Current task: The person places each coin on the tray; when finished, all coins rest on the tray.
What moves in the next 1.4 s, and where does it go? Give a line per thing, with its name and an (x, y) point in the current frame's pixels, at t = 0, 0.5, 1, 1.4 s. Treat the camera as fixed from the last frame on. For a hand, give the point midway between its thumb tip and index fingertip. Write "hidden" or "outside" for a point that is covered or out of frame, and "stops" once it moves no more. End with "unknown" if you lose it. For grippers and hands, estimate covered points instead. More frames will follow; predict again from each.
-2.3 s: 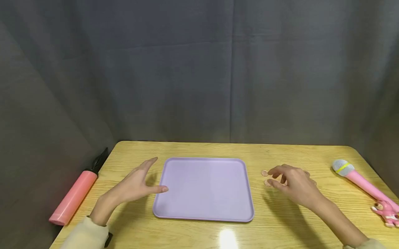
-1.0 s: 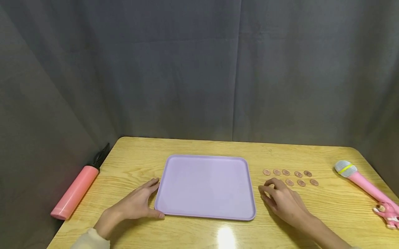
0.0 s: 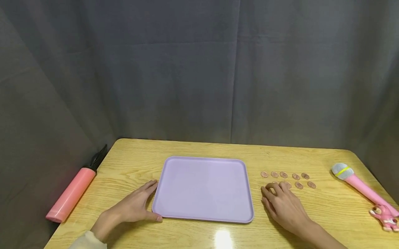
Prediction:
copper coin: hidden (265, 193) (260, 188) (210, 162)
right hand: (259, 189) (261, 190) (255, 181) (211, 157)

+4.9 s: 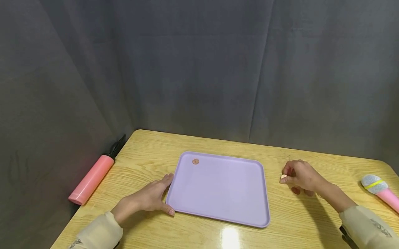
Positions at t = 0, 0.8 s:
copper coin: (284, 177) (206, 160)
right hand: (278, 175) (208, 155)

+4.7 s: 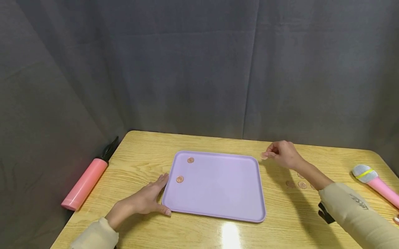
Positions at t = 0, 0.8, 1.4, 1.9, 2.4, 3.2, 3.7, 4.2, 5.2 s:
copper coin: (264, 157) (179, 195) (179, 202) stops
copper coin: (290, 184) (290, 184) (290, 184) (290, 184) (290, 184) (290, 184) (290, 184) (288, 182) (284, 177)
copper coin: (302, 185) (302, 185) (302, 185) (302, 185) (302, 185) (302, 185) (293, 182) hidden hidden
right hand: (263, 155) (184, 188) (183, 196) (189, 190) (262, 163) (288, 173) (287, 174) (285, 173) (279, 175)

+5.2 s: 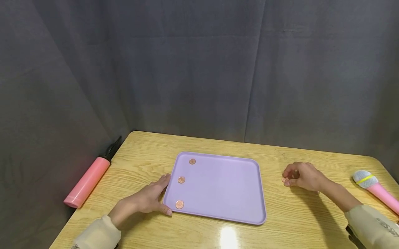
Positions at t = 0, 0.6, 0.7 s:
copper coin: (285, 180) (264, 163) (254, 158)
right hand: (280, 178) (261, 160) (252, 154)

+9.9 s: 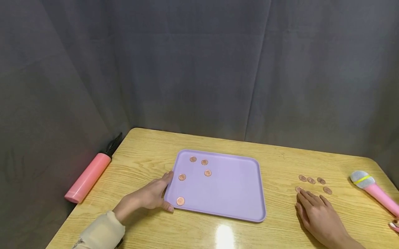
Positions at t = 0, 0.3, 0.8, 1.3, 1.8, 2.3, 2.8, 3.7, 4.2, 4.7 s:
copper coin: (299, 190) (296, 192) (295, 189) (292, 186) (233, 171) (208, 184) stops
right hand: (291, 194) (289, 189) (289, 185) (287, 179) (234, 166) (210, 177) (209, 179) (292, 164) (306, 188) (307, 192)

